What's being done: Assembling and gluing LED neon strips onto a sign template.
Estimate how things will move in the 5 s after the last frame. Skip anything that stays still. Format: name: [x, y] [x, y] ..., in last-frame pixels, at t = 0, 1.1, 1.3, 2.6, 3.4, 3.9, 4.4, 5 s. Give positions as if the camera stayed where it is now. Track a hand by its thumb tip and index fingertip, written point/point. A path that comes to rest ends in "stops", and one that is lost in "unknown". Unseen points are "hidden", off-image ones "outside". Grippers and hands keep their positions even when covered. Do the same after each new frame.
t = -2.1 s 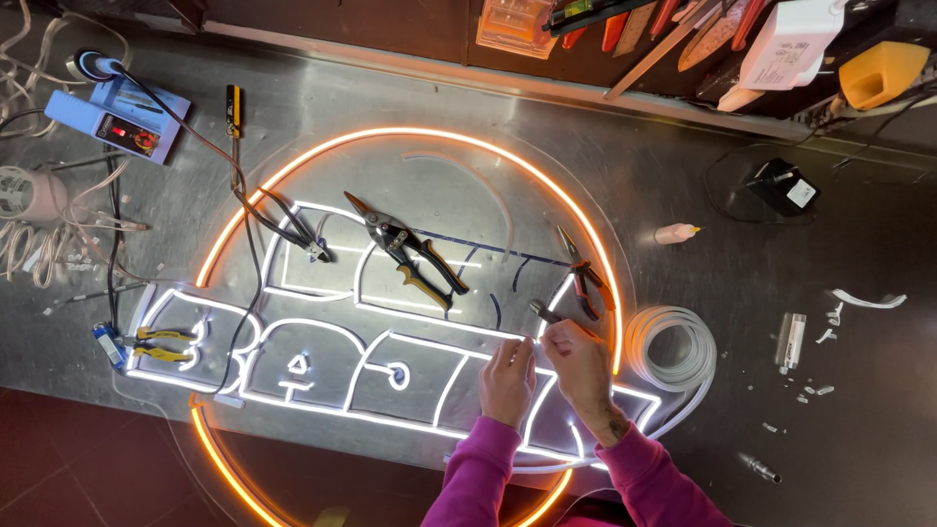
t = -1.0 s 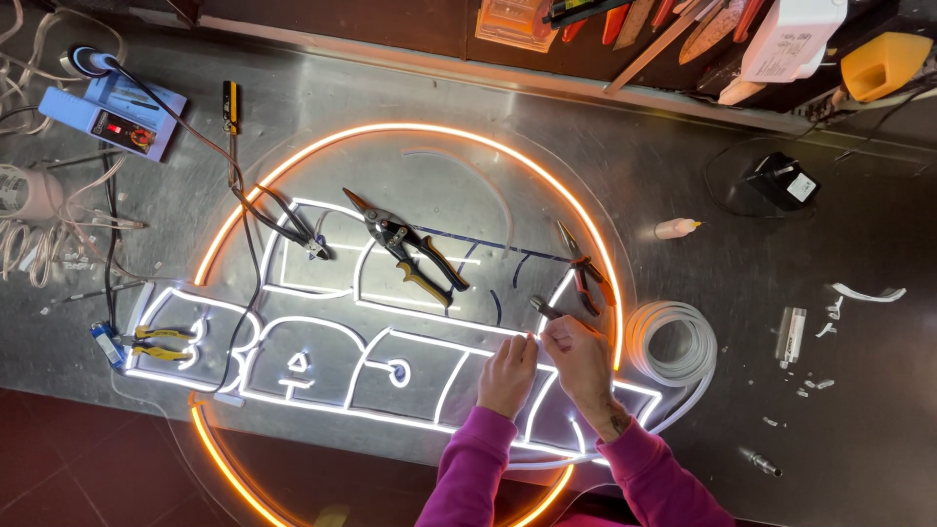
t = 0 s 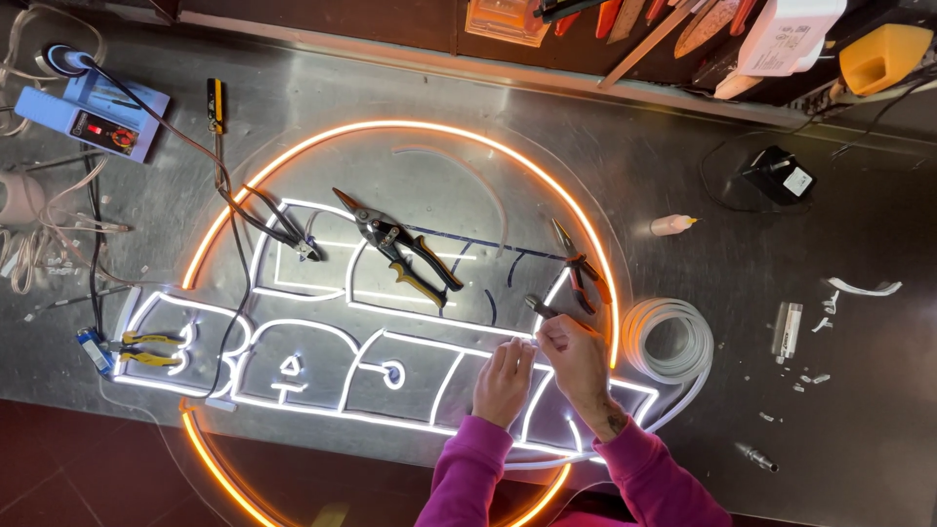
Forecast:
left hand: [531, 349]/[527, 347] [530, 354]/[526, 346] [530, 355]/[526, 345] [531, 347]/[534, 333] stops
right hand: [537, 338]/[541, 337] [557, 340]/[562, 338] [550, 343]/[553, 339] [543, 320]/[551, 304] [543, 325]/[548, 306] [547, 333]/[547, 309] [543, 332]/[543, 308] [546, 340]/[545, 315]

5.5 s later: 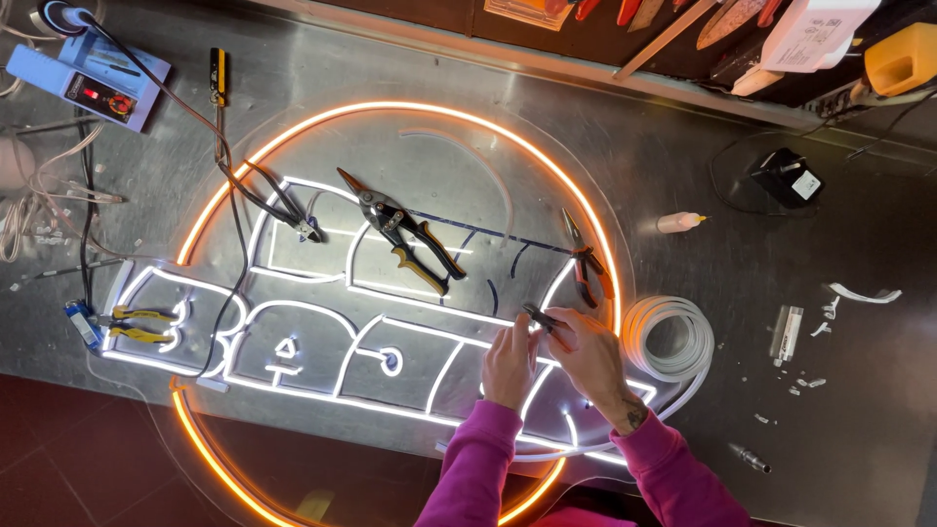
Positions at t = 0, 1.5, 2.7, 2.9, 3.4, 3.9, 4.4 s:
left hand: [541, 331]/[528, 318] [532, 328]/[533, 321] [536, 324]/[550, 299] [536, 322]/[550, 298] [537, 323]/[551, 298] [537, 324]/[550, 298] [534, 325]/[546, 288]
right hand: [548, 338]/[546, 313] [552, 305]/[547, 290] [570, 272]/[558, 258] [567, 272]/[562, 266] stops

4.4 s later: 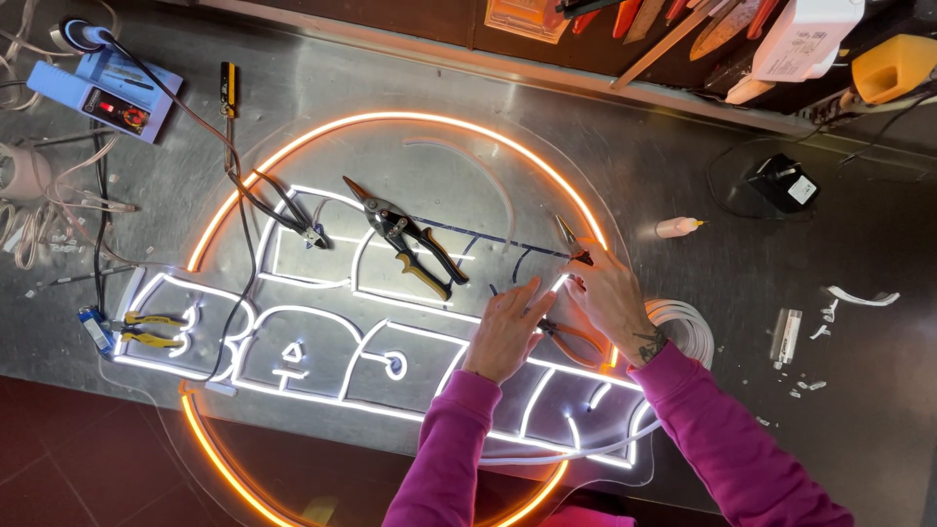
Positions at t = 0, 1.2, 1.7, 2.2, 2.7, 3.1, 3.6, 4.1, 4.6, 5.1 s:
left hand: [537, 333]/[549, 297] [529, 337]/[551, 296] [522, 337]/[549, 295] [526, 335]/[551, 296] [525, 333]/[552, 296] [520, 333]/[550, 296] stops
right hand: [568, 281]/[567, 277] [577, 354]/[570, 341] [564, 386]/[562, 369] [560, 350]/[559, 325] [578, 364]/[567, 342] [570, 356]/[561, 342] [558, 355]/[555, 340] [550, 352]/[549, 338] stops

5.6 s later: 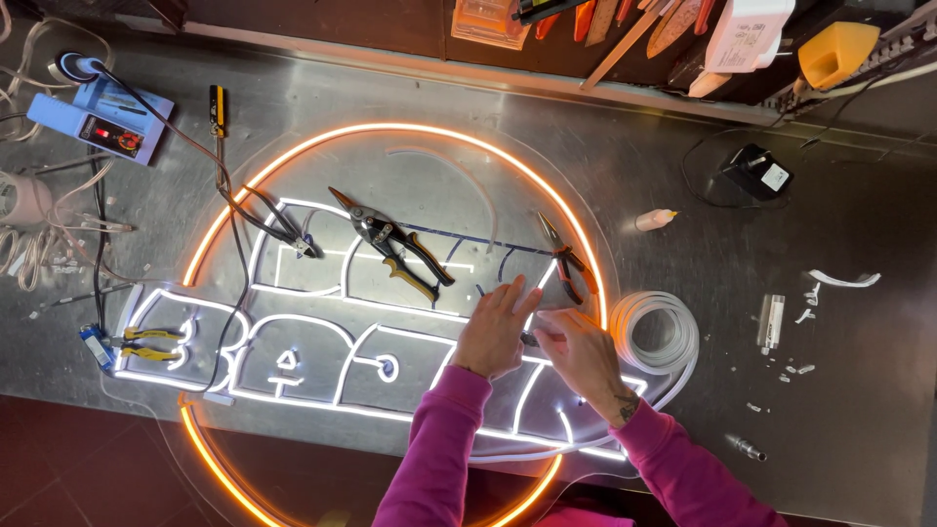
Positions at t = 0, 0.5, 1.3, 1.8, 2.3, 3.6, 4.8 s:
yellow and black tin snips: [389, 242] [389, 242] [389, 242] [389, 242] [389, 242] [361, 253] [564, 315]
left hand: [512, 335]/[536, 294] [541, 309]/[539, 296] [537, 314]/[537, 295] [535, 315]/[536, 299] [533, 313]/[534, 301] [507, 316]/[507, 309] [514, 326]/[513, 306]
right hand: [537, 334]/[542, 320] [540, 320]/[542, 309] [538, 313]/[539, 304] [537, 314]/[537, 304] [539, 307]/[538, 303] [367, 295]/[374, 243] [570, 354]/[577, 303]

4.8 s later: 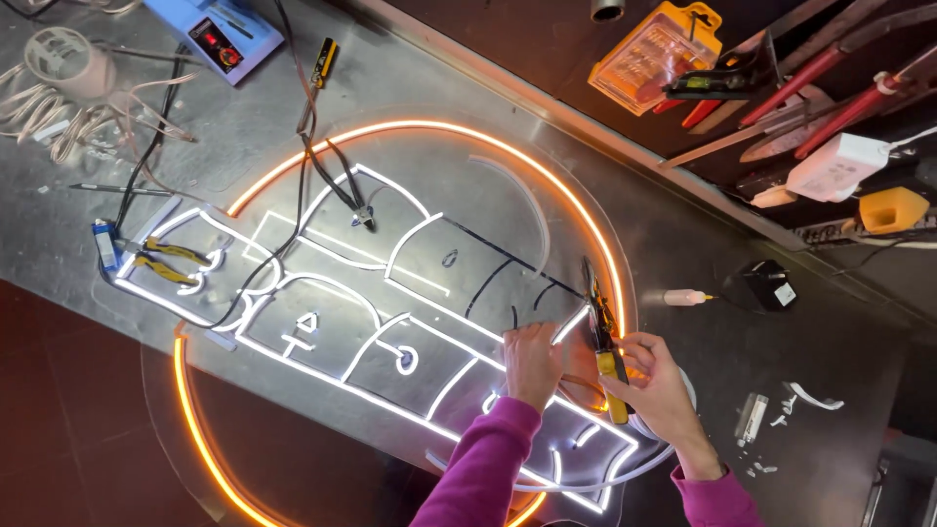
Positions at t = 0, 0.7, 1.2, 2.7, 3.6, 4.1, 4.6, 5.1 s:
yellow and black tin snips: [606, 348] [691, 417] [740, 456] [530, 286] [519, 305] stops
left hand: [556, 344]/[559, 326] [562, 347]/[564, 339] [561, 347]/[564, 341] [551, 339]/[543, 349] [552, 340]/[548, 348] stops
right hand: [607, 385]/[623, 341] [778, 444]/[681, 382] [780, 480]/[773, 468] [537, 286]/[538, 279] [526, 308]/[525, 291] [569, 329]/[568, 311] [570, 361]/[571, 343] [573, 362]/[571, 339]

